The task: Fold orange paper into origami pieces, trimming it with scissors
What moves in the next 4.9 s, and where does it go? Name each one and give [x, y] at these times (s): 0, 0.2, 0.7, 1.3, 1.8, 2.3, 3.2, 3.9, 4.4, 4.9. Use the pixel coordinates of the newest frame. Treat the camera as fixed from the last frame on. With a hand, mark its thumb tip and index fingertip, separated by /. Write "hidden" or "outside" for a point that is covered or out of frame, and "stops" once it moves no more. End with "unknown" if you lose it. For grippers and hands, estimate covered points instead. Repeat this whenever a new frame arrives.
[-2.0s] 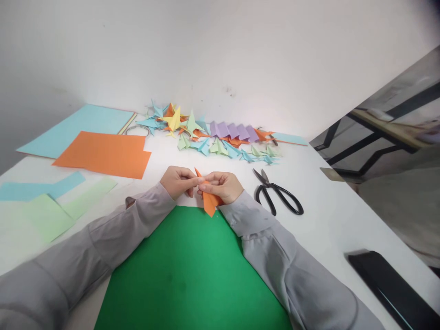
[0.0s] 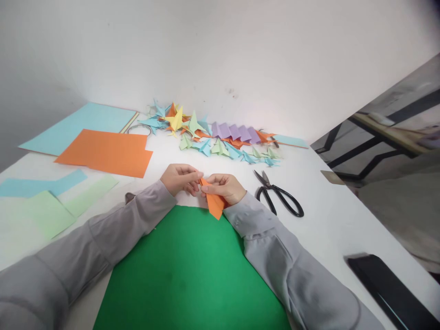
left hand: [206, 176]/[201, 177] [209, 178]/[200, 182] [208, 176]/[200, 182] [207, 171]/[199, 182] [205, 172]/[198, 182] [199, 166]/[198, 180] [212, 177]/[197, 186] [208, 174]/[199, 184] [209, 174]/[198, 185] [209, 170]/[200, 185]

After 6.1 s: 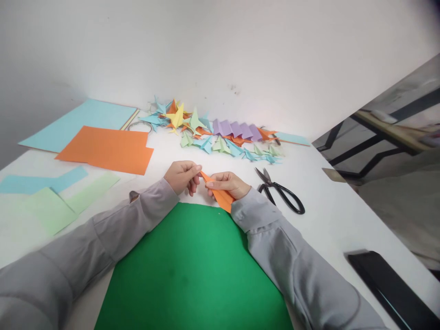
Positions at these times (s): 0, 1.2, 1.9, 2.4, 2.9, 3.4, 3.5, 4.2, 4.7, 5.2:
folded orange origami paper: [219, 193] [215, 193] [214, 193] [211, 191] [207, 181] [209, 176] [211, 174] [211, 170] stops
right hand: [206, 186]/[208, 187] [201, 186]/[206, 186] [201, 185]/[205, 186] [201, 188]/[202, 186] [205, 173]/[203, 179] [203, 178]/[204, 179] [205, 177]/[205, 177] [201, 178]/[201, 177] [204, 173]/[201, 177] [203, 173]/[203, 175]

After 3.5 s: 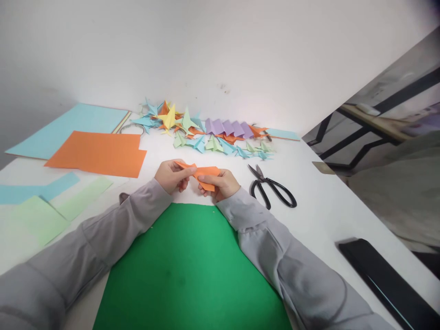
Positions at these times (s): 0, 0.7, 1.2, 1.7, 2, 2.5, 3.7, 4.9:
left hand: [202, 167]/[189, 174] [201, 171]/[186, 173] [200, 171]/[187, 174] [201, 169]/[186, 173] [197, 168]/[183, 169] [200, 172]/[187, 174] [192, 157]/[191, 168] [193, 161]/[187, 170]

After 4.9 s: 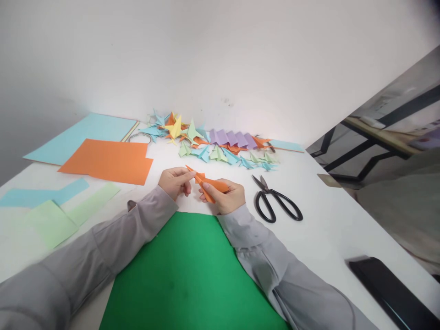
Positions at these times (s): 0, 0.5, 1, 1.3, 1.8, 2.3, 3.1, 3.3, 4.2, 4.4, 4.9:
folded orange origami paper: [208, 183] [209, 183] [210, 184] [214, 182] [215, 177] [216, 178] [224, 182] stops
left hand: [199, 171]/[193, 179] [196, 167]/[196, 175] [195, 164]/[195, 175] [205, 177]/[198, 181] [207, 184]/[197, 184] [211, 185]/[199, 185] [220, 195]/[213, 200] [218, 195]/[213, 199] [214, 189]/[215, 200] stops
right hand: [201, 182]/[204, 186] [201, 182]/[204, 186] [203, 182]/[204, 184] [206, 180]/[208, 182] [203, 181]/[205, 185] [205, 181]/[206, 187] [205, 179]/[214, 202] [206, 179]/[214, 204] [209, 175]/[213, 201] [210, 177]/[212, 202] [210, 178]/[213, 198]

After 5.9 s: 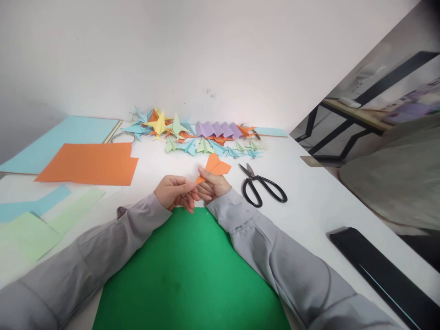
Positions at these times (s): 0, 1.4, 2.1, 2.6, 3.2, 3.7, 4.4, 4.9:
folded orange origami paper: [210, 171] [201, 177] [196, 181] [196, 182] [195, 178] [195, 182] [201, 173] [200, 176]
right hand: [199, 164]/[215, 188] [195, 172]/[205, 194] [194, 170]/[197, 187] [198, 166]/[200, 187] [188, 178]/[198, 186] [196, 166]/[197, 185] [194, 171]/[198, 182] [203, 161]/[198, 179]

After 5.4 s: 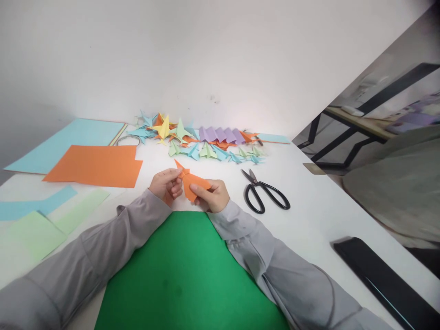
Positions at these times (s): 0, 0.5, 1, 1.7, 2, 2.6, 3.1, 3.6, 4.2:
folded orange origami paper: [192, 182] [180, 191] [187, 169] [181, 177] [183, 177] [184, 177] [183, 178] [183, 182] [178, 195]
left hand: [184, 168]/[178, 178] [193, 181]/[187, 191] [183, 175]/[190, 168] [194, 180]/[191, 184] [197, 182]/[194, 184] [197, 182]/[193, 181] [195, 184]/[193, 181] [196, 184]/[194, 181] [195, 191]/[193, 193]
right hand: [191, 185]/[191, 196] [192, 186]/[190, 176] [202, 173]/[204, 178] [193, 181]/[196, 180] [194, 182]/[199, 182] [196, 182]/[200, 178] [195, 184]/[198, 181] [198, 183]/[200, 180] [196, 192]/[197, 189]

